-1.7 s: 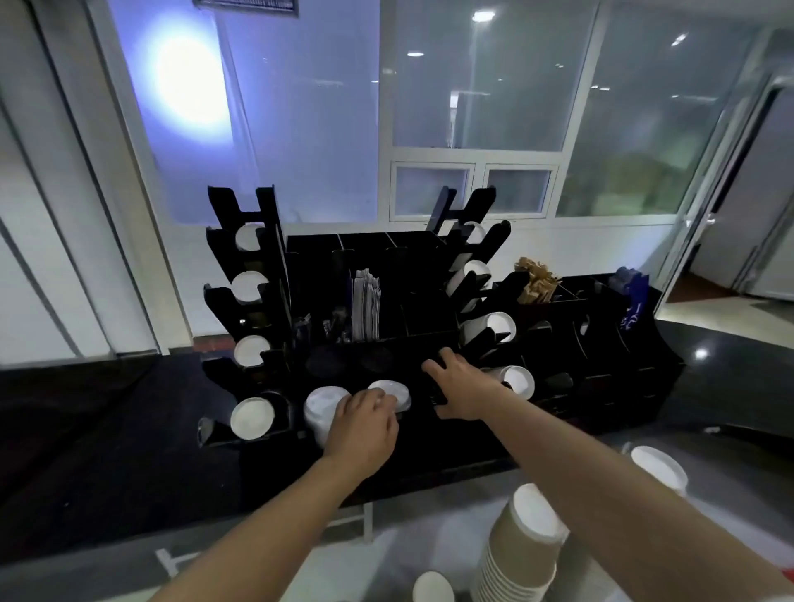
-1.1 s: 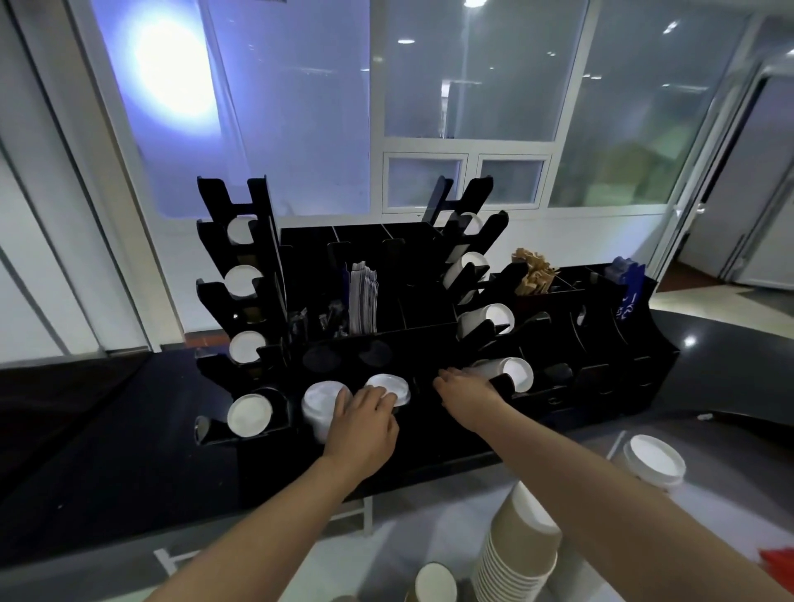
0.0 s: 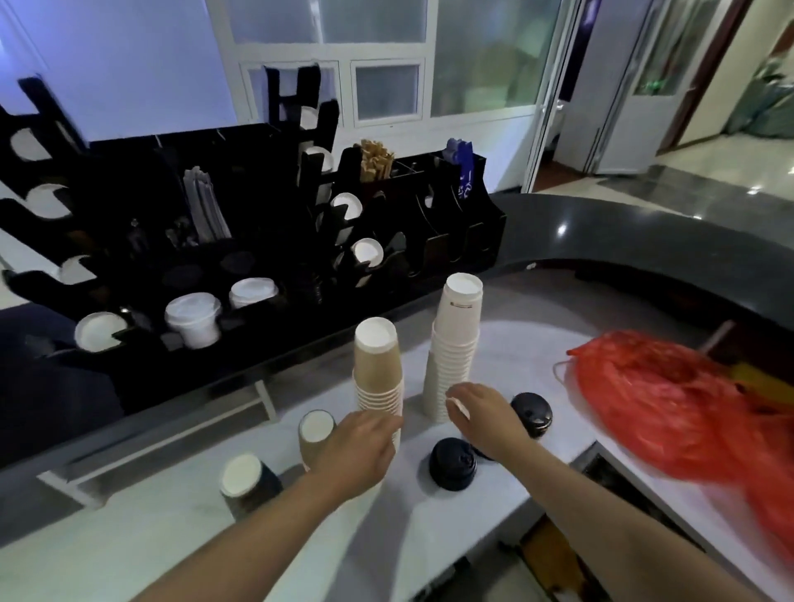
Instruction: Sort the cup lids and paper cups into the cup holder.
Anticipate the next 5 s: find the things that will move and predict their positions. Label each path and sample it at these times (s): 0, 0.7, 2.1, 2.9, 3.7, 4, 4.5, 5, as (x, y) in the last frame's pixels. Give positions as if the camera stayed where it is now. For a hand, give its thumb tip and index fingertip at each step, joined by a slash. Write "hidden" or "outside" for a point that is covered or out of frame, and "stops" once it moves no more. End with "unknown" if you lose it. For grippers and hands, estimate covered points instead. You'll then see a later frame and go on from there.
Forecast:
stack of black lids: (452, 463) (450, 465) (492, 225) (406, 244) (414, 261) stops
stack of black lids: (486, 447) (486, 447) (486, 447) (486, 447) (486, 447) (486, 447) (487, 441) (505, 389)
left hand: (389, 440)/(400, 424) (419, 490)/(424, 471) (430, 271)/(434, 251) (409, 259)/(410, 241) (451, 268)/(450, 261) (509, 389)/(486, 386) (468, 480)/(475, 459) (510, 408)/(518, 399)
right hand: (451, 402)/(449, 397) (449, 493)/(437, 449) (480, 253)/(485, 203) (408, 263)/(396, 234) (486, 256)/(498, 265) (515, 348)/(512, 355) (492, 460)/(476, 427) (510, 410)/(498, 373)

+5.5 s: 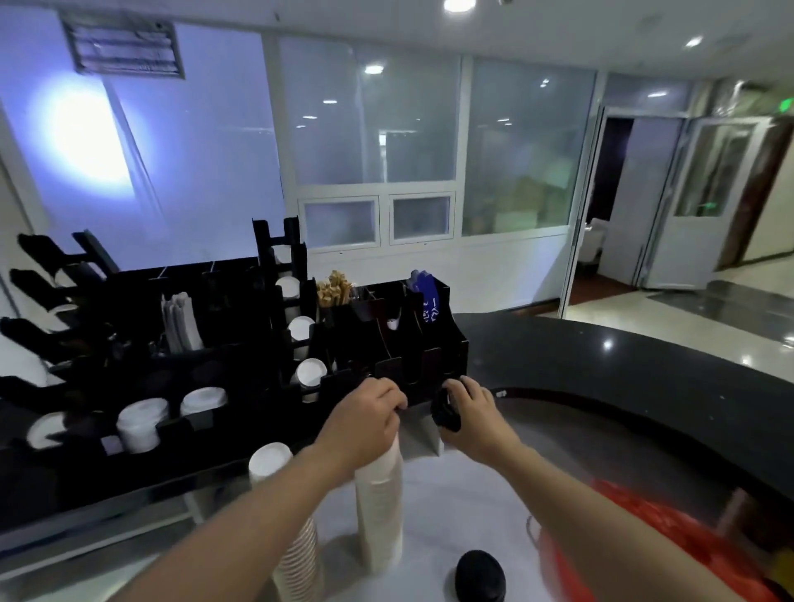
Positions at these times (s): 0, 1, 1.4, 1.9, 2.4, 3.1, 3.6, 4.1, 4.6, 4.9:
stack of black lids: (447, 408) (403, 346) (409, 368) stops
stack of black lids: (479, 577) (479, 577) (479, 577) (479, 577) (479, 577) (474, 579) (486, 517) (477, 395) (458, 327) (441, 331)
left hand: (391, 409)/(402, 403) (376, 369)/(391, 354) (380, 366)/(389, 358) (416, 373)/(432, 360) (446, 544)/(443, 546) outside (435, 559)/(431, 564) (447, 410)/(445, 413) (428, 358)/(432, 345) (423, 360)/(430, 342)
right hand: (441, 430)/(446, 385) (405, 365)/(394, 339) (416, 357)/(408, 353) (451, 372)/(443, 368) (483, 526)/(473, 506) outside/(469, 565) (480, 552)/(481, 502) (472, 420)/(477, 381) (454, 349)/(453, 317) (443, 348)/(436, 320)

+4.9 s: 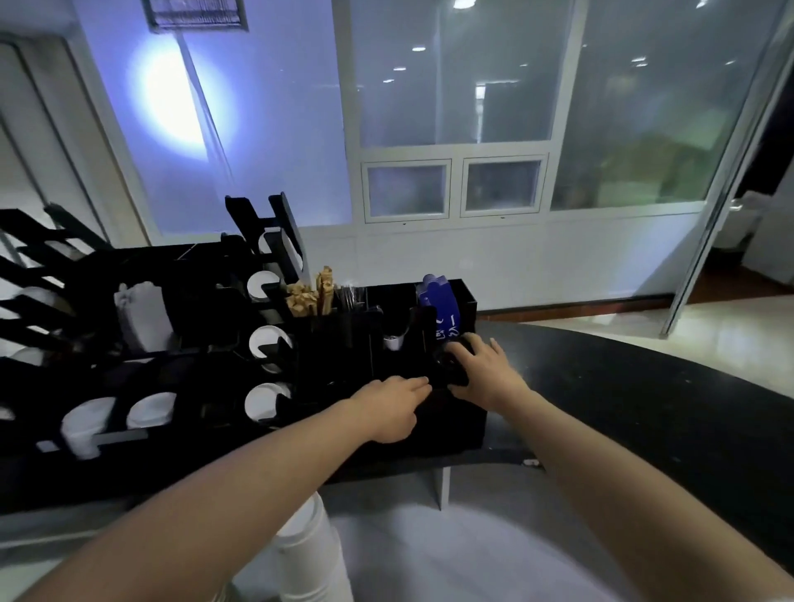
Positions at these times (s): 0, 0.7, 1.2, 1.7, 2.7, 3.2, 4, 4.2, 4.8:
stack of black lids: (453, 365) (457, 403) stops
stack of white paper cups: (305, 540) (305, 540) (305, 540) (298, 527) (364, 456) (354, 468) (398, 444) (377, 432) (273, 286)
stack of white paper cups: (312, 593) (312, 593) (312, 593) (312, 593) (344, 541) (338, 553) (349, 545) (338, 539) (336, 531)
left hand: (409, 410)/(430, 382) (410, 401)/(424, 389) (320, 400)/(345, 388) (229, 537)/(259, 502) (334, 596)/(345, 541) (348, 596)/(349, 551) outside/(338, 536) (349, 595)/(334, 518) (235, 358)/(244, 355)
right hand: (451, 390)/(447, 347) (468, 399)/(452, 378) (399, 392)/(388, 383) (259, 577)/(306, 496) (334, 486)/(354, 471) (322, 499)/(351, 477) (368, 467)/(418, 427) (346, 455)/(403, 410) (259, 289)/(285, 288)

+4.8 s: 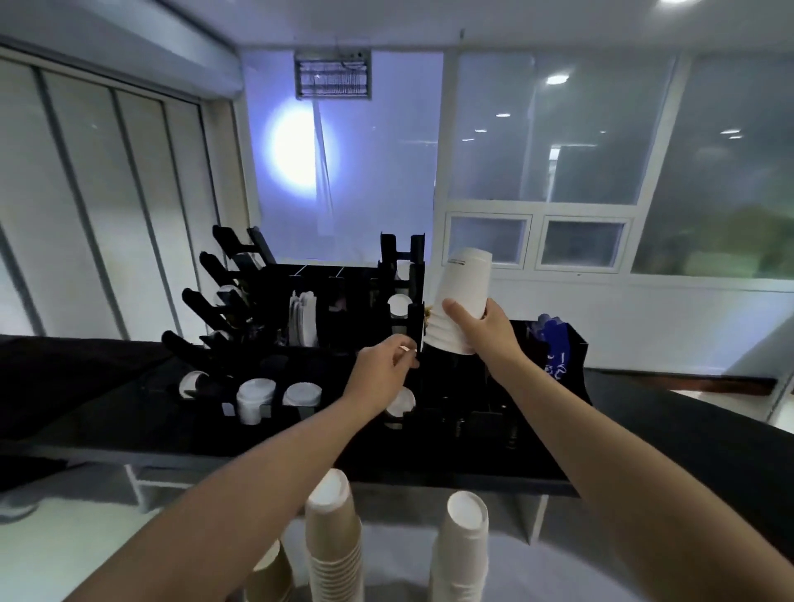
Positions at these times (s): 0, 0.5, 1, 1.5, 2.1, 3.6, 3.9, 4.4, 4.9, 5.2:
stack of white paper cups: (458, 300) (434, 250) (416, 223) (411, 240) (403, 258) stops
stack of white paper cups: (464, 531) (464, 531) hidden hidden hidden (461, 531) (479, 515) (486, 485) (494, 470) (541, 455)
stack of white paper cups: (457, 587) hidden hidden hidden hidden (451, 592) (444, 599) (448, 582) (451, 558) (467, 544)
left hand: (410, 353)/(416, 352) (369, 301)/(381, 295) (379, 283)/(386, 256) (382, 281)/(387, 254) (378, 280)/(388, 255) (410, 541)/(423, 530) (444, 591)/(420, 535) (473, 574)/(470, 565) (482, 581)/(452, 528) outside/(449, 542)
right hand: (446, 302)/(457, 304) (418, 262)/(449, 243) (401, 235)/(428, 217) (396, 254)/(424, 238) (410, 252)/(408, 253) (443, 560)/(464, 499) (459, 521)/(483, 492) (469, 508)/(479, 493) (463, 489)/(501, 470) (514, 472)/(553, 447)

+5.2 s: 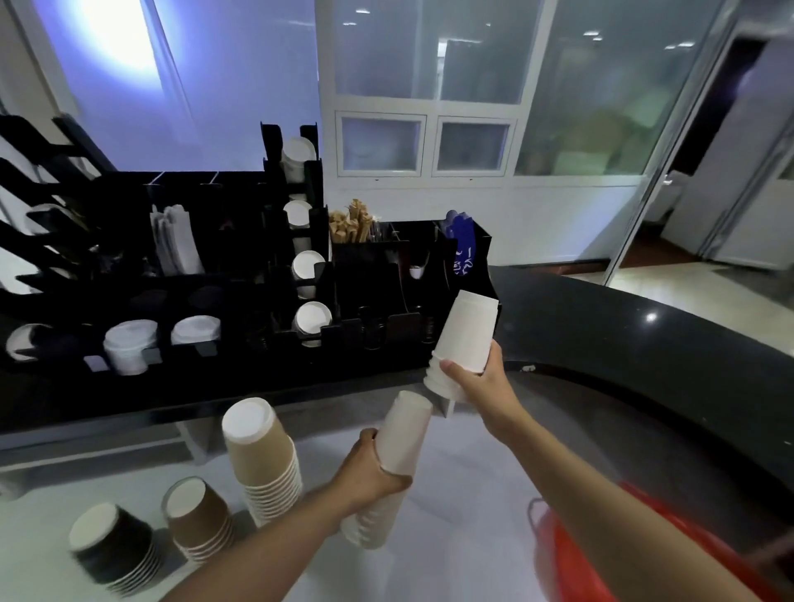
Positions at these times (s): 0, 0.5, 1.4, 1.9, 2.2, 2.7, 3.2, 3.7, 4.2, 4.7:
stack of white paper cups: (463, 344) (476, 365) (362, 180) (307, 162) (299, 184) (296, 201) stops
stack of white paper cups: (402, 434) (403, 454) (397, 437) (397, 437) (397, 437) (397, 437) (397, 437) (400, 451) (417, 421) (423, 384)
stack of white paper cups: (371, 521) (402, 505) hidden hidden hidden hidden hidden (396, 501) (385, 494) (407, 473)
left hand: (416, 481)/(384, 437) (421, 497)/(394, 444) (286, 257)/(299, 239) (261, 244)/(271, 204) (258, 243)/(270, 205) (264, 240)/(272, 207) (325, 286)/(311, 311) (376, 410)/(365, 425) (405, 487)/(383, 434) (425, 443)/(418, 446)
right hand: (441, 364)/(471, 335) (457, 393)/(483, 350) (342, 197)/(369, 176) (291, 184)/(326, 153) (286, 197)/(323, 164) (303, 196)/(306, 183) (359, 243)/(367, 260) (388, 457)/(394, 405) (419, 412)/(427, 387) (414, 387)/(404, 396)

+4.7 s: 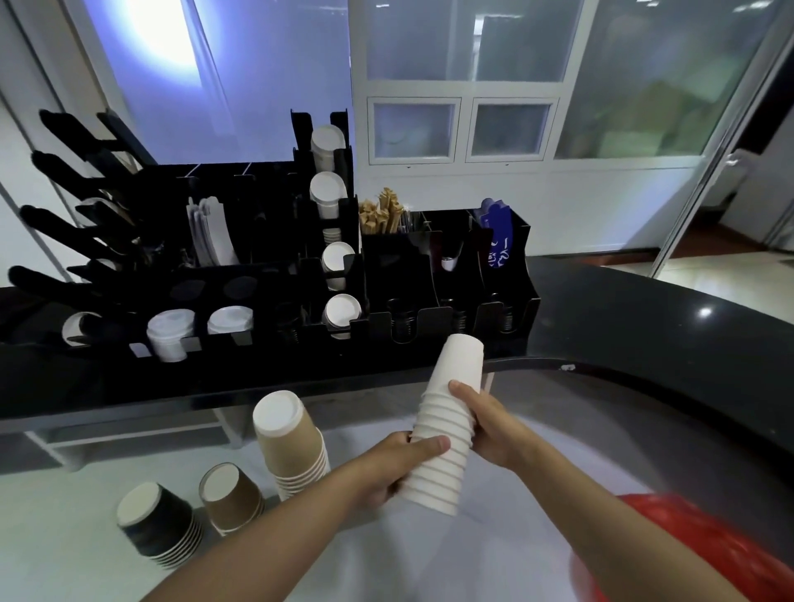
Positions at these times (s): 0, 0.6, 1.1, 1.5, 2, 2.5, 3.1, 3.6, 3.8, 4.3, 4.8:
stack of white paper cups: (453, 382) (473, 357) (506, 378) (489, 386) (406, 246) (335, 207) (330, 247) stops
stack of white paper cups: (434, 474) (426, 456) (439, 440) (435, 468) (424, 460) (424, 460) (424, 460) (424, 460) (424, 460) (423, 473) (402, 403)
left hand: (454, 444)/(446, 445) (444, 475)/(421, 444) (452, 478)/(440, 445) (451, 500)/(424, 442) (375, 339)/(379, 329) (297, 290)/(306, 253) (291, 290)/(306, 254) (325, 302)/(334, 294) (368, 346)/(373, 346) (398, 472)/(391, 474) (378, 388)/(383, 380)
right hand: (443, 385)/(433, 393) (456, 353)/(473, 344) (492, 377)/(510, 361) (478, 393)/(497, 365) (392, 258)/(420, 226) (324, 226)/(351, 186) (331, 248)/(338, 229) (364, 250)/(361, 249) (399, 311)/(391, 310) (421, 480)/(419, 433) (400, 392)/(394, 345)

